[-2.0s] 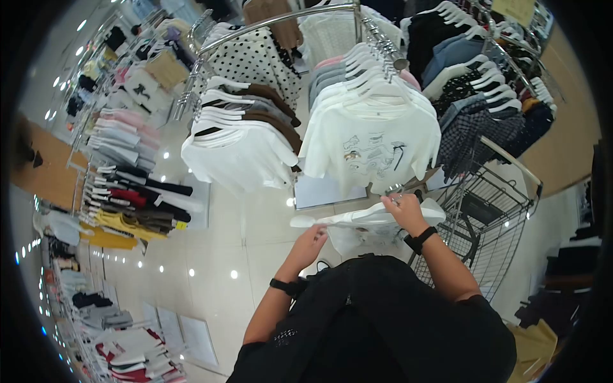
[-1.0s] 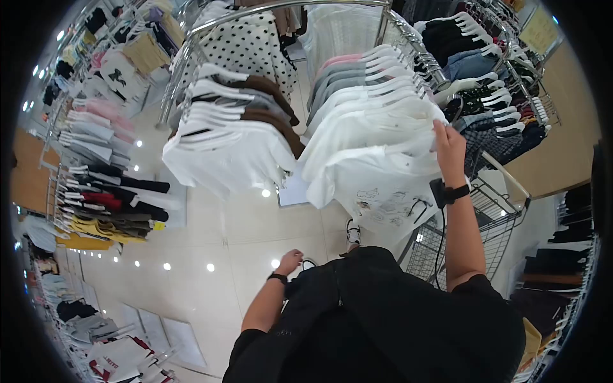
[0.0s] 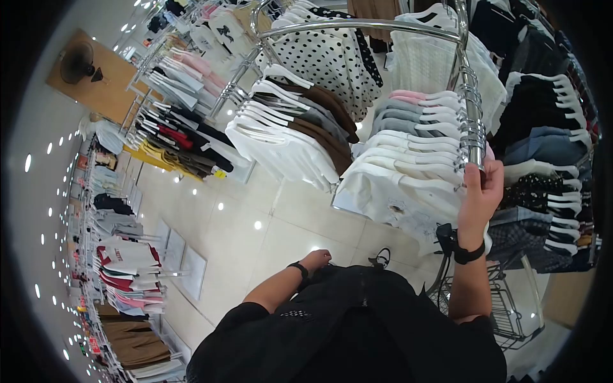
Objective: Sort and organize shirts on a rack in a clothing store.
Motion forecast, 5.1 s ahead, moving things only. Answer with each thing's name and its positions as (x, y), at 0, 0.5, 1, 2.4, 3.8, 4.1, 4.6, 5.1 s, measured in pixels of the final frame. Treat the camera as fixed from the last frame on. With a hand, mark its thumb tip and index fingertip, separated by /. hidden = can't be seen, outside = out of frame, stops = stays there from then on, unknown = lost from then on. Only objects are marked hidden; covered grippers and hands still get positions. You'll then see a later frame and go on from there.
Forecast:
white graphic T-shirt on hanger: (407, 206) (411, 208) (418, 217) stops
empty metal shopping cart: (503, 302) (503, 302) (503, 302) (440, 336) (327, 300) (292, 284) (276, 269) (259, 253)
left hand: (329, 256)/(329, 258) (386, 195)/(385, 173) (398, 201)/(395, 189) (282, 278)/(284, 278) (285, 317)/(289, 302) (263, 308)/(263, 295) (246, 298)/(248, 293) (228, 280)/(232, 278)
right hand: (470, 160)/(477, 170) (469, 161)/(476, 171) (463, 162)/(476, 172) (401, 333)/(404, 332) (294, 325)/(300, 324) (275, 317)/(281, 316) (292, 342)/(301, 335) (296, 328)/(304, 326)

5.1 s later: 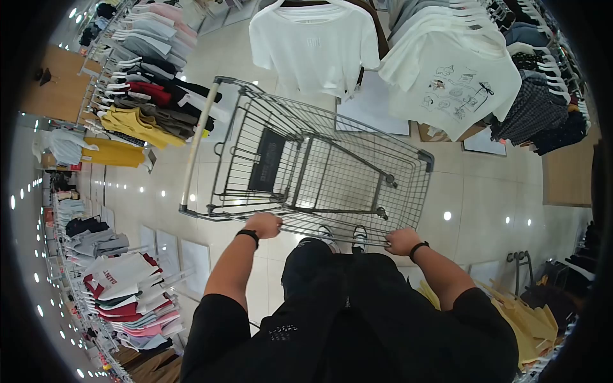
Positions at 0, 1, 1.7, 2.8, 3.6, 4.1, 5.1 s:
empty metal shopping cart: (311, 168) (253, 119) (232, 106) (256, 104) (240, 84) (242, 82) (251, 87)
left hand: (276, 227)/(278, 224) (206, 158)/(210, 158) (231, 159)/(238, 149) (291, 177)/(293, 171) (292, 132)/(292, 124) (304, 124)/(304, 115) (313, 134)/(317, 125)
right hand: (387, 247)/(393, 241) (294, 193)/(303, 188) (263, 182)/(272, 180) (416, 207)/(414, 212) (403, 186)/(403, 190) (391, 102)/(391, 104) (330, 20)/outside

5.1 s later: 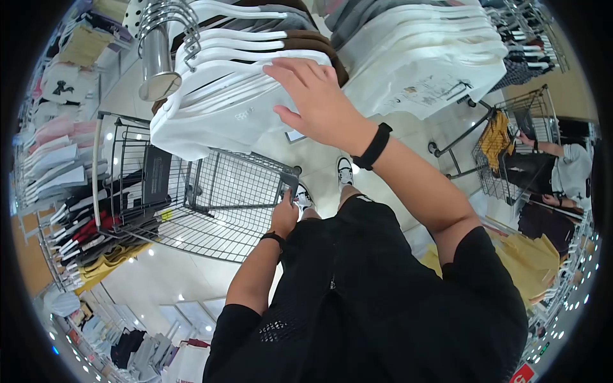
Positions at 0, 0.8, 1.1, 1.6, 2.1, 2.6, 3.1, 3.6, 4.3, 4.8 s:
empty metal shopping cart: (201, 191) (156, 215) stops
white cropped T-shirt: (239, 117) (291, 134) (322, 156) (345, 181) (190, 248) (168, 265) (205, 259) (218, 241) (223, 209) (264, 186)
white plastic hanger: (216, 81) (315, 134) (316, 131) (427, 148) (302, 108) (225, 81) (226, 91) stops
left hand: (294, 202)/(290, 188) (230, 217)/(212, 205) (251, 205)/(249, 187) (286, 216)/(281, 218) (117, 350)/(102, 314) (114, 342)/(103, 314) (153, 321)/(167, 313) (148, 313)/(158, 304) (112, 315)/(121, 308) (165, 242)/(177, 240)
right hand: (279, 107)/(269, 67) (348, 138)/(373, 135) (349, 145)/(356, 126) (487, 107)/(471, 120) (316, 45)/(338, 59) (243, 91)/(246, 63) (296, 209)/(295, 203) (248, 213)/(240, 199) (319, 165)/(318, 161) (339, 163)/(341, 164)

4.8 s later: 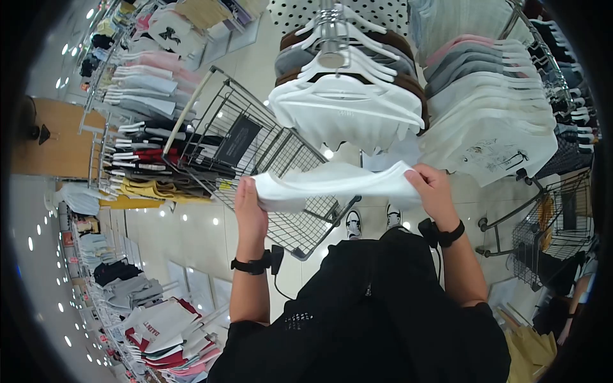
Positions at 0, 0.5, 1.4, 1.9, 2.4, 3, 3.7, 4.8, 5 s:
white cropped T-shirt: (335, 185) (404, 163) (417, 195) (386, 222) (363, 212) (331, 230) (329, 239) (428, 200) (433, 219)
white plastic hanger: (343, 91) (343, 91) (343, 91) (342, 92) (377, 117) (411, 189) (411, 238) (496, 181) (496, 192)
left hand: (247, 175)/(257, 179) (259, 158)/(272, 165) (337, 199)/(334, 216) (342, 206)/(344, 220) (305, 211)/(313, 218) (315, 240)/(318, 243) (316, 252)/(316, 253) (421, 221)/(413, 227) (428, 231)/(420, 234)
right hand: (408, 171)/(409, 175) (481, 107)/(475, 112) (454, 144)/(449, 132) (393, 110)/(392, 99) (422, 153)/(424, 149) (455, 191)/(433, 198) (435, 215)/(421, 232) (500, 167)/(495, 178) (505, 174)/(500, 185)

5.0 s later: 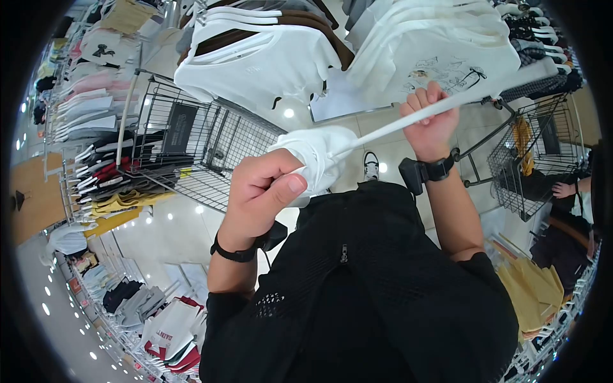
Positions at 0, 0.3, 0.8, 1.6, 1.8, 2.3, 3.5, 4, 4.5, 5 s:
white cropped T-shirt: (311, 158) (310, 173) (297, 181) (301, 191) (290, 199) (286, 187) (265, 79) (262, 78) (242, 84) (345, 48)
white plastic hanger: (431, 110) (452, 124) (329, 169) (321, 183) (276, 204) (242, 208) (222, 49) (216, 46) (209, 47) outside
bunch of white T-shirts on hangers: (259, 65) (259, 65) (259, 65) (259, 65) (259, 65) (259, 65) (259, 65) (259, 65) (261, 86) (378, 64)
bunch of brown and gray shirts on hangers: (273, 13) (273, 13) (273, 13) (273, 13) (273, 13) (273, 13) (273, 13) (273, 13) (273, 13) (256, 35)
left hand: (301, 175)/(302, 180) (300, 183)/(299, 186) (250, 175)/(254, 186) (251, 189)/(245, 185) (284, 186)/(279, 174) (261, 188)/(255, 180) (210, 89)/(209, 82) (205, 93)/(196, 76) (193, 69)/(183, 59) (217, 29)/(182, 6)
right hand: (442, 87)/(438, 101) (475, 83)/(473, 97) (385, 115)/(370, 135) (340, 156)/(353, 162) (298, 171)/(316, 174) (315, 195)/(322, 175) (267, 37)/(258, 18) (271, 41)/(260, 22) (270, 43)/(268, 29) (464, 21)/(474, 14)

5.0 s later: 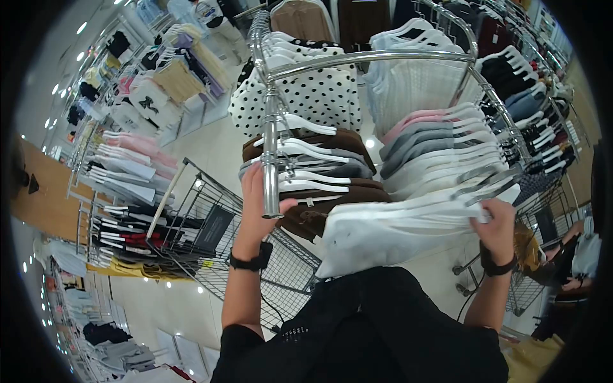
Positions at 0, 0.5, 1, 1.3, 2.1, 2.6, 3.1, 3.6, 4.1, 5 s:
white cropped T-shirt: (393, 237) (469, 227) (459, 211) (441, 174) (333, 163) (320, 162) (318, 160) (298, 164) (313, 164) (313, 164)
white plastic hanger: (450, 211) (512, 216) (496, 171) (453, 96) (305, 136) (321, 143) hidden hidden hidden hidden
bunch of white T-shirts on hangers: (407, 228) (473, 223) (459, 204) (441, 165) (331, 158) (318, 156) (316, 155) (291, 158) (313, 156) (313, 156)
bunch of brown and gray shirts on hangers: (311, 182) (319, 179) (316, 180) (315, 206) (318, 212) (321, 206) (328, 211) (328, 205) (326, 197) (331, 203)
left hand: (298, 197)/(268, 161) (304, 128)/(284, 107) (287, 146)/(275, 133) (288, 179)/(286, 164) (293, 191)/(283, 180) (284, 190)/(274, 173) (282, 192)/(274, 175) (285, 189)/(278, 172) (284, 181)/(275, 169) (281, 177)/(277, 164)
right hand: (476, 214)/(485, 208) (536, 246)/(543, 250) (526, 200)/(536, 205) (511, 128)/(521, 119) (338, 138)/(341, 129) (350, 148)/(354, 139) (320, 132)/(322, 123) (355, 163)/(351, 154) (421, 282)/(424, 285) (405, 266)/(404, 263)

